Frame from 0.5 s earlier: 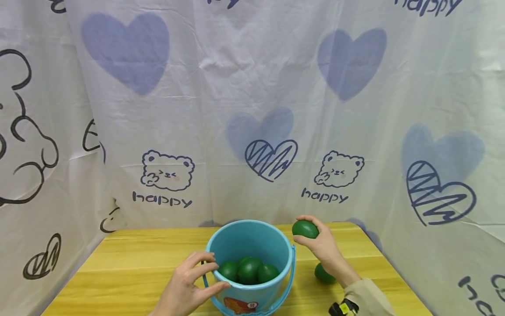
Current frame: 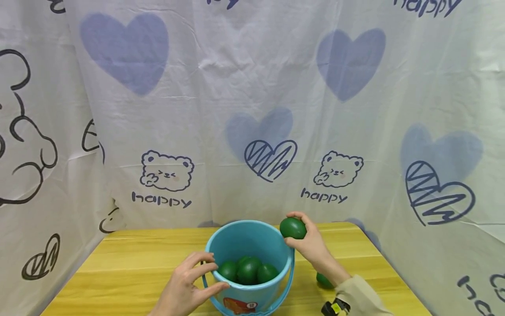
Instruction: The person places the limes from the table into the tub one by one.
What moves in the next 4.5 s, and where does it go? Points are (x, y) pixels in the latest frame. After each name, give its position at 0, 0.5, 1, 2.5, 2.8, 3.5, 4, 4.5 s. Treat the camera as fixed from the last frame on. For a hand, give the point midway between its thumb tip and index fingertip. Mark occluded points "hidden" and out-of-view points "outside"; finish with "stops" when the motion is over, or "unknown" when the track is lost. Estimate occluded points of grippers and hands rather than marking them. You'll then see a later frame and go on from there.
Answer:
green lime: (293, 228) (279, 228) (274, 231) (266, 251) stops
right hand: (282, 224) (269, 225) (264, 227) (285, 227) (293, 229) (307, 243) (316, 257) (317, 266)

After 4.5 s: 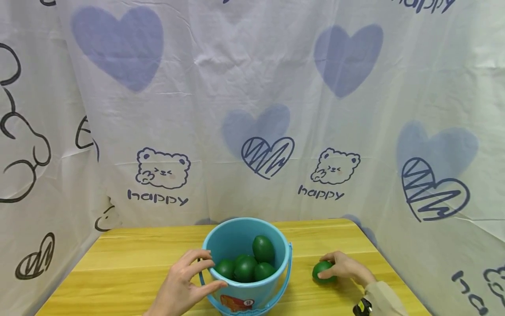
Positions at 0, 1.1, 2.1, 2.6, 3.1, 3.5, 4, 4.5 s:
green lime: (324, 272) (320, 255) (301, 229) (291, 224) (283, 222) (269, 226) (262, 229) (234, 251)
right hand: (314, 262) (307, 253) (287, 227) (278, 223) (271, 220) (262, 224) (254, 225) unknown

